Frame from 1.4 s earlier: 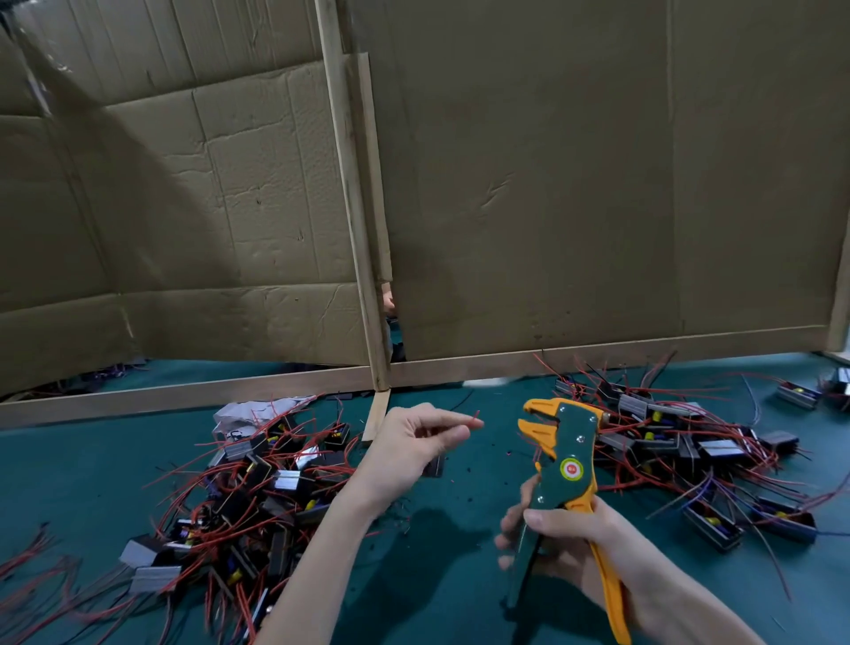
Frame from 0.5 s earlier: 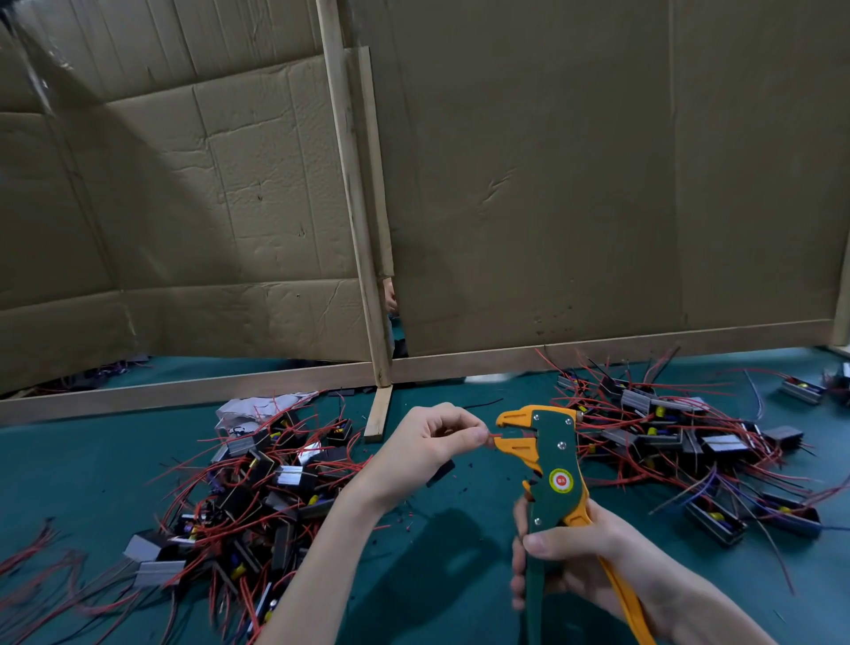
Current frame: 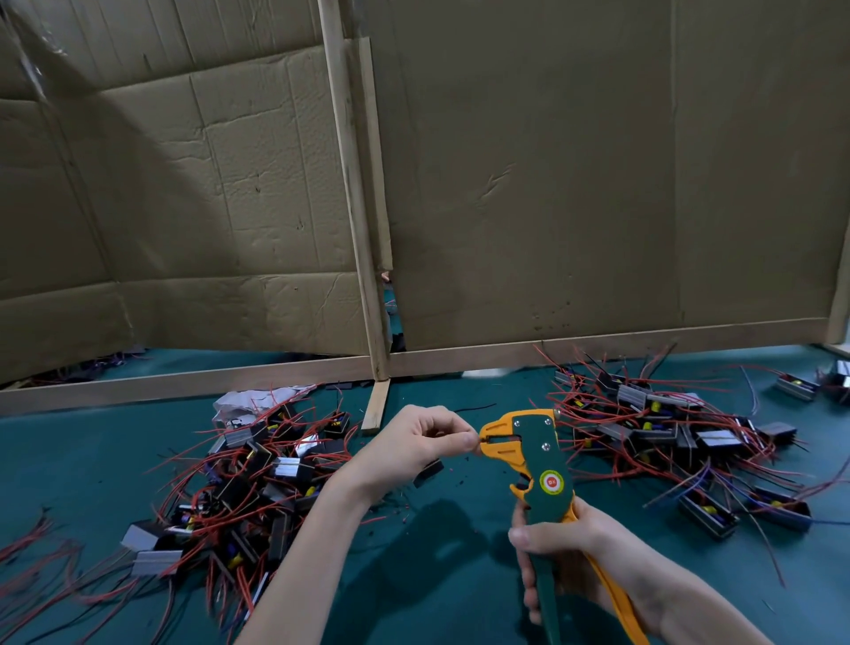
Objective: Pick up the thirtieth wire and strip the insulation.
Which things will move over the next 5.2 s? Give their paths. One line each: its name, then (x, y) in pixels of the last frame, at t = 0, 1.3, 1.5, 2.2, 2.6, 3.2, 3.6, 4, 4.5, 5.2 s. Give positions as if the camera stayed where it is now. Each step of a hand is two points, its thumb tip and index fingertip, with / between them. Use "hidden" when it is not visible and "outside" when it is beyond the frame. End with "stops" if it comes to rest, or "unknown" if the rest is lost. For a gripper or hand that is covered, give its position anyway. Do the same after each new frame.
green and yellow wire stripper: (550, 481) (558, 464) (563, 465) (562, 463) (566, 462) (561, 455) (552, 458) (554, 458) (559, 452) (554, 459)
small black module with red wires: (428, 472) (694, 382) stops
small black module with red wires: hidden hidden hidden (408, 461) (446, 484) (459, 465) (463, 460) (461, 453) (459, 443) (465, 454)
left hand: (477, 439)/(482, 451) (514, 416)/(541, 411) (373, 433)/(393, 422) (420, 434)/(422, 434) (430, 464)/(461, 439) (468, 442)/(467, 449) (466, 425)/(459, 428) (475, 461)/(479, 464) (473, 416)/(478, 413) (490, 418)/(487, 424)
right hand: (506, 562)/(513, 558) (532, 489)/(511, 483) (523, 493)/(513, 482) (526, 498)/(514, 480) (531, 496)/(519, 480) (523, 498)/(509, 473) (516, 506)/(499, 478) (518, 501)/(503, 474) (518, 504)/(505, 470) (513, 516)/(497, 493)

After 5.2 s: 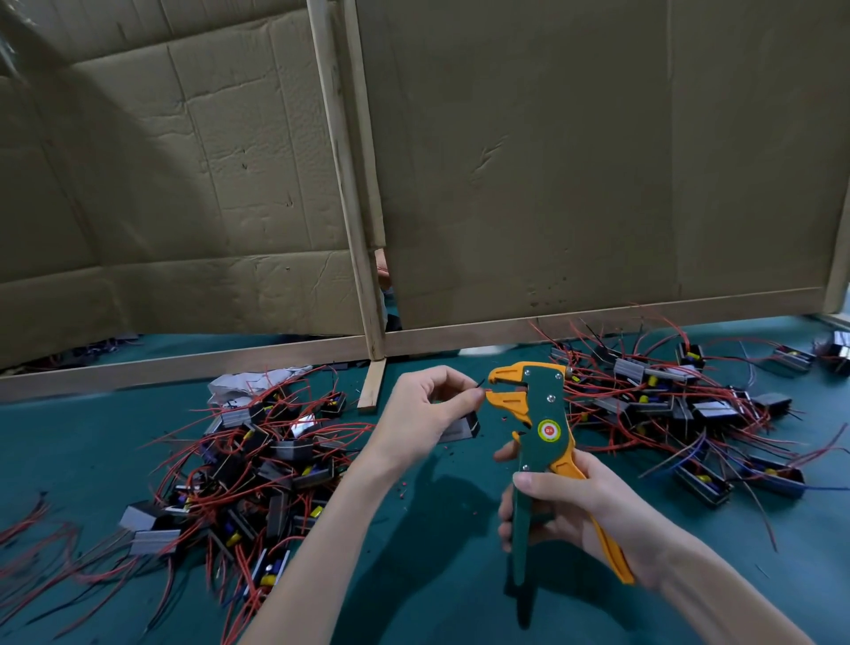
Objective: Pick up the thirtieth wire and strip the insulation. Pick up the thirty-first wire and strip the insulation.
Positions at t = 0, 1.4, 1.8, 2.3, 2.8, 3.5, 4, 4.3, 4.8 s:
green and yellow wire stripper: (549, 431) (545, 436) (547, 440) (544, 436) (549, 443) (550, 443) (556, 441) (567, 433) (571, 432)
small black module with red wires: hidden hidden hidden hidden hidden hidden (390, 379) (451, 439) (456, 484)
left hand: (485, 392)/(481, 398) (477, 391)/(475, 395) (480, 399)/(476, 402) (477, 404)/(471, 406) (565, 313)/(568, 299) (342, 437)/(354, 434) (389, 339)/(399, 340) (455, 405)/(469, 417) (469, 435)/(461, 440)
right hand: (508, 488)/(492, 466) (503, 505)/(496, 494) (500, 501)/(505, 501) (486, 505)/(504, 512) (513, 500)/(502, 500) (512, 494)/(507, 492) (516, 488)/(510, 486) (527, 476)/(515, 472) (526, 470)/(519, 469)

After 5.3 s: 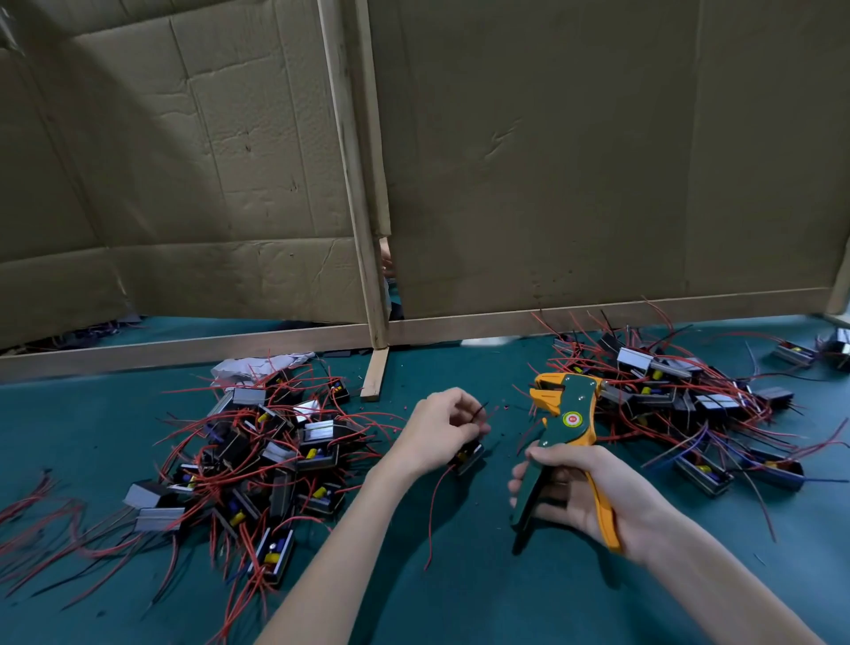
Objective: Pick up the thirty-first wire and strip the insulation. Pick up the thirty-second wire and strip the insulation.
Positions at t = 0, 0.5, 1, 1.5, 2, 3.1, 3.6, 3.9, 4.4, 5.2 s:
green and yellow wire stripper: (570, 420) (555, 418) (553, 422) (576, 414) (569, 412) (555, 427) (549, 432) (563, 421) (581, 441) (562, 426)
small black module with red wires: (466, 459) (440, 414) (443, 419) (468, 425) (448, 409) (435, 421) (433, 430) (454, 390) (635, 386) (635, 386)
left hand: (480, 426)/(481, 416) (481, 372)/(481, 378) (489, 380)/(488, 386) (481, 379)/(503, 376) (474, 365)/(479, 375) (482, 385)/(483, 397) (474, 393)/(481, 403) (480, 346)/(485, 353) (601, 369)/(617, 343) (369, 383)/(351, 387)
right hand: (527, 461)/(520, 460) (516, 481)/(504, 469) (514, 489)/(505, 480) (512, 457)/(523, 470) (510, 463)/(507, 458) (515, 500)/(512, 487) (486, 488)/(502, 496) (512, 467)/(505, 468) stops

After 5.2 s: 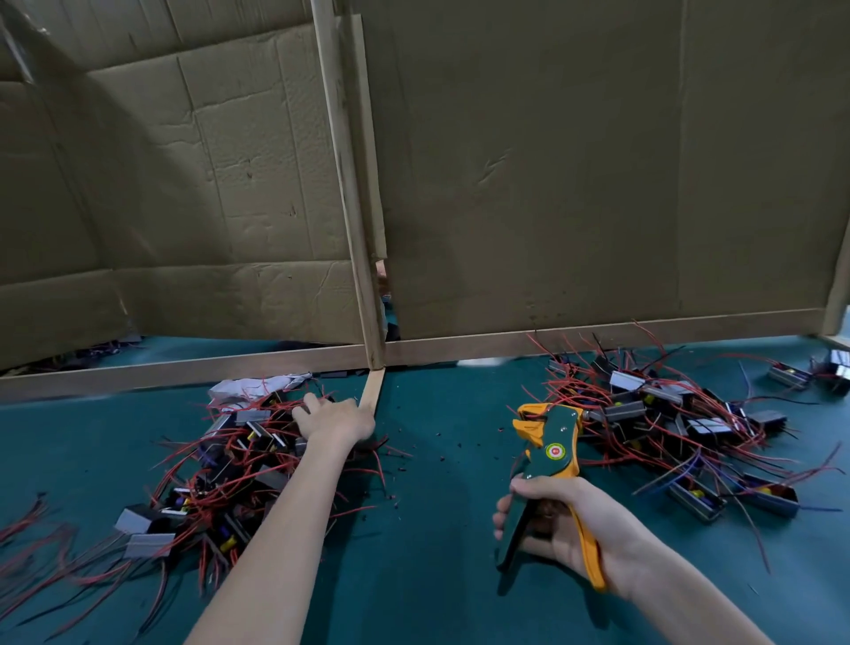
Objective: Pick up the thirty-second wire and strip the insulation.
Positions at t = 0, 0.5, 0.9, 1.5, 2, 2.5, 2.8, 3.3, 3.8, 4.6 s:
green and yellow wire stripper: (552, 452) (556, 451) (573, 444) (572, 444) (552, 445) (549, 445) (550, 446) (560, 451) (554, 441) (552, 454)
small black module with red wires: hidden hidden (465, 459) (473, 457) (447, 428) (447, 425) (451, 432) (455, 440) (450, 421) (442, 444)
left hand: (363, 406)/(346, 410) (371, 399)/(360, 405) (464, 461)/(462, 463) (483, 435)/(485, 438) (467, 398)/(467, 403) (479, 391)/(477, 401) (487, 403)/(484, 410) (473, 388)/(478, 407) (477, 389)/(491, 397) (483, 411)/(490, 433)
right hand: (507, 496)/(502, 496) (509, 492)/(506, 493) (525, 481)/(516, 480) (523, 480)/(515, 480) (501, 499)/(498, 488) (505, 504)/(497, 497) (505, 506)/(501, 501) (495, 495)/(519, 517) (505, 498)/(501, 493) (494, 515)/(522, 529)

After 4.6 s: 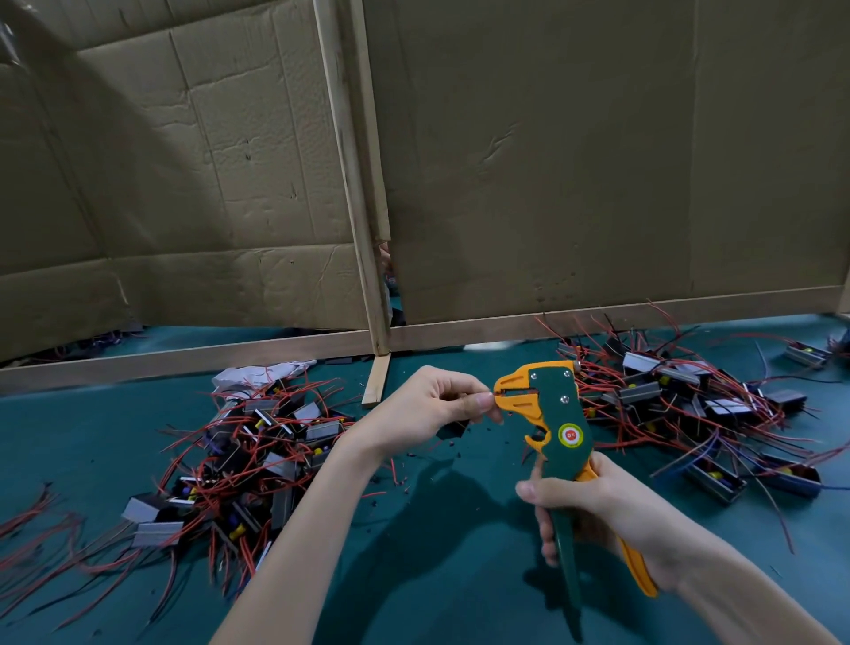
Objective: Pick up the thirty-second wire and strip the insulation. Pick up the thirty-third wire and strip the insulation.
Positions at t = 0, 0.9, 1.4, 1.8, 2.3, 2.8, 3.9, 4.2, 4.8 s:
green and yellow wire stripper: (568, 436) (586, 448) (573, 434) (576, 434) (576, 433) (593, 424) (635, 403) (607, 407) (574, 423)
small black module with red wires: hidden hidden hidden (343, 437) (387, 353) (459, 461) (448, 406) (438, 416) (452, 418)
left hand: (496, 393)/(503, 416) (656, 365)/(682, 347) (352, 414)/(368, 405) (359, 418)/(358, 406) (422, 369)/(426, 342) (419, 436)/(461, 450) (450, 359)/(448, 352) (460, 362)/(459, 353) (506, 364)/(501, 374)
right hand: (509, 499)/(538, 513) (539, 490)/(525, 485) (530, 482)/(522, 476) (532, 480)/(524, 476) (533, 477)/(526, 474) (544, 461)/(536, 461) (571, 424)/(562, 424) (550, 442)/(544, 438) (535, 492)/(518, 476)

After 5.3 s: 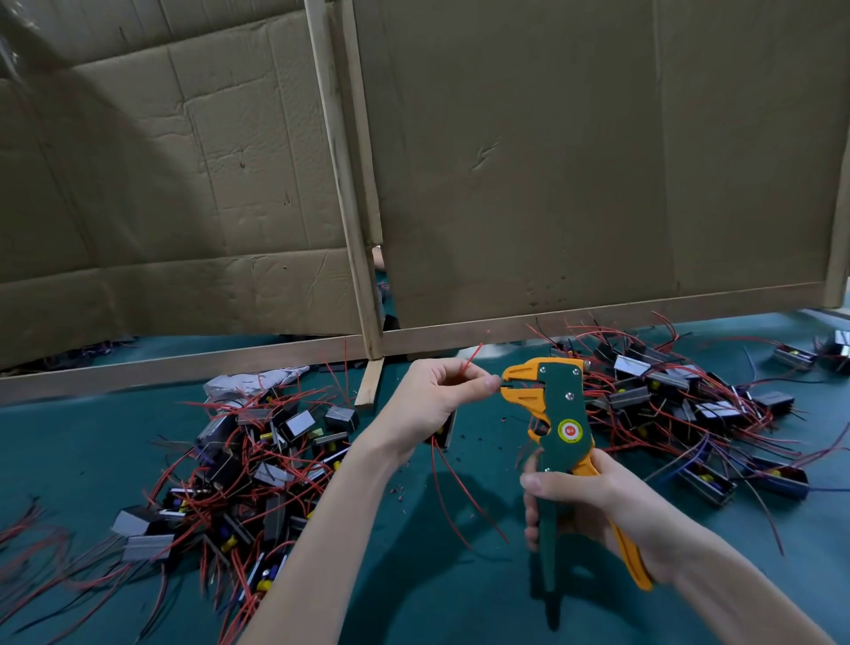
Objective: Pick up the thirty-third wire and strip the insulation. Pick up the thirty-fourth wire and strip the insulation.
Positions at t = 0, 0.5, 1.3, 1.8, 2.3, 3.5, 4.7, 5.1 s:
small black module with red wires: (445, 430) (435, 426) (442, 433) (426, 434) (432, 424) hidden hidden hidden
left hand: (504, 377)/(494, 394) (461, 355)/(483, 380) (499, 368)/(500, 377) (490, 384)/(492, 390) (467, 368)/(469, 373) (378, 441)/(372, 438) (443, 359)/(438, 361) (468, 362)/(472, 368)
right hand: (518, 497)/(524, 496) (516, 468)/(515, 464) (520, 483)/(509, 470) (508, 499)/(524, 504) (506, 477)/(500, 477) (531, 478)/(515, 467) (516, 495)/(500, 474) (516, 495)/(498, 473)

